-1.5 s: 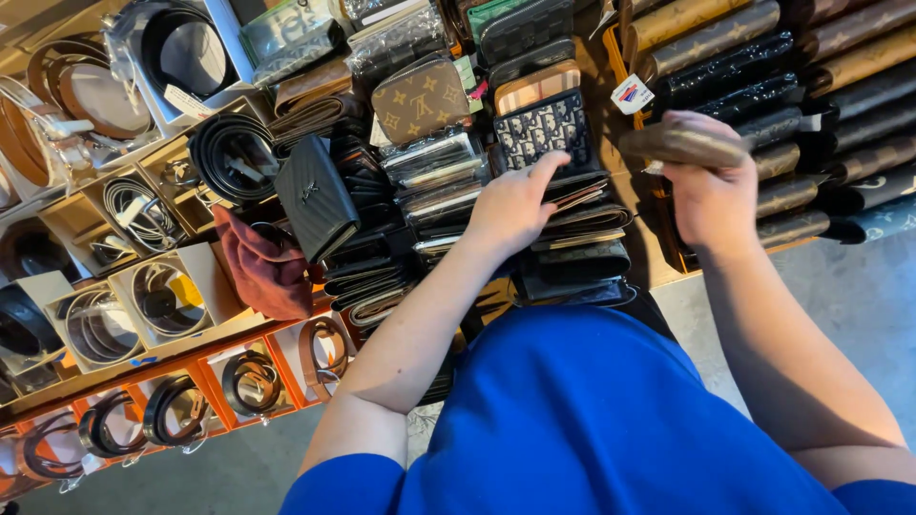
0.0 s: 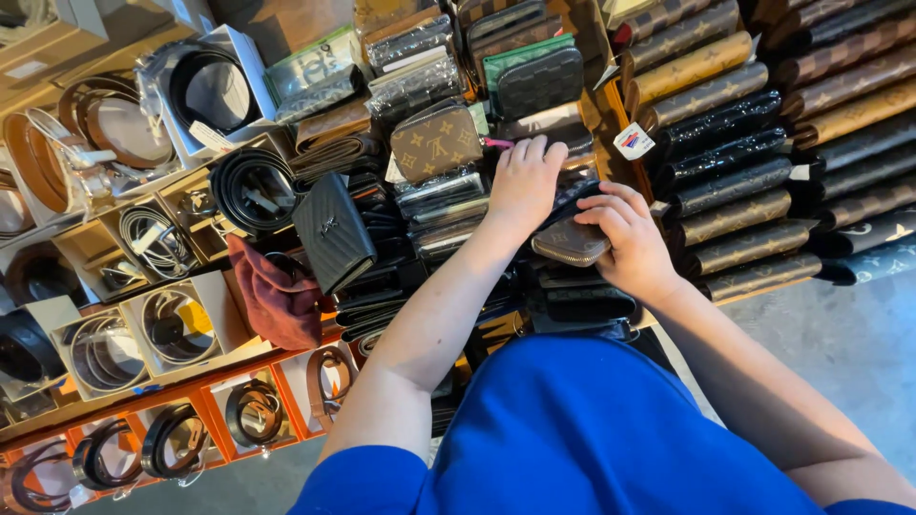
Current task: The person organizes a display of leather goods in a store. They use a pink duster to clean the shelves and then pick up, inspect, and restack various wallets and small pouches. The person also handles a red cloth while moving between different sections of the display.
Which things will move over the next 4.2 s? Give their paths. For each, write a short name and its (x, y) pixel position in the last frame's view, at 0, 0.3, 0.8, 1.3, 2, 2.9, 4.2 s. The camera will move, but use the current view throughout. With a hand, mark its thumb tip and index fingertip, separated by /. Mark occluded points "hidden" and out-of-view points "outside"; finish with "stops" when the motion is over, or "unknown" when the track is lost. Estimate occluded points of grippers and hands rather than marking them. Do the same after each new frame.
rounded brown monogram pouch: (570, 242) (571, 245) (573, 235) (568, 212) (532, 244) hidden (470, 207)
black checkered zip wallet: (540, 82) (540, 82) (553, 104) (514, 104) (439, 207) (565, 277) (580, 204)
left hand: (556, 157)/(557, 143) (563, 164)/(558, 140) (530, 108)/(529, 104) (529, 138)/(504, 118) (449, 235)/(430, 210) (509, 268)/(496, 238) (451, 237)/(434, 213)
right hand: (581, 229)/(578, 217) (579, 230)/(578, 216) (585, 229)/(579, 209) (575, 226)/(578, 194) (544, 212)/(532, 192) (578, 275)/(552, 248) (598, 228)/(589, 201)

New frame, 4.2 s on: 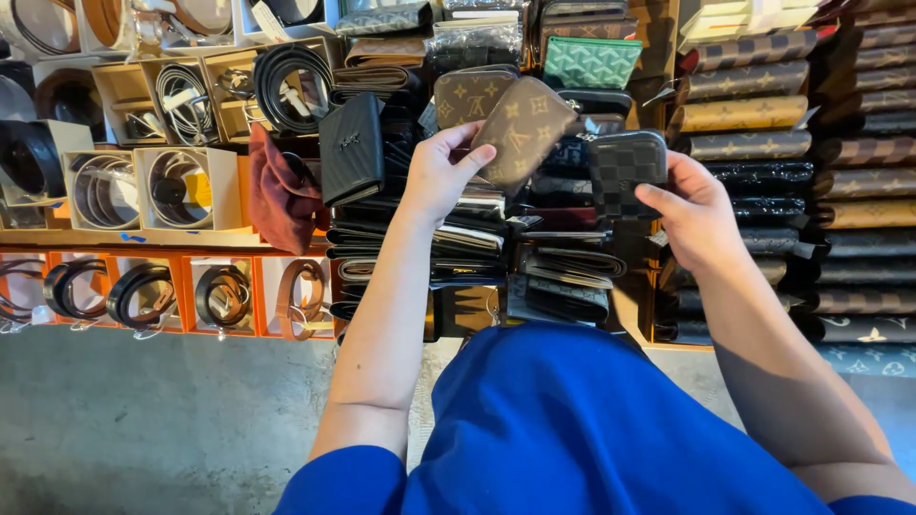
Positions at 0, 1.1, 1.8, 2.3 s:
rounded brown monogram pouch: (524, 132) (435, 142) (450, 142) (482, 125)
black checkered zip wallet: (627, 175) (562, 205) stops
rectangular brown monogram zip wallet: hidden outside outside (564, 56)
left hand: (495, 152)/(488, 124) (432, 168)/(418, 122) (421, 152)/(428, 138) (464, 138)/(444, 108)
right hand: (638, 195)/(642, 166) outside outside (611, 92)/(593, 58)

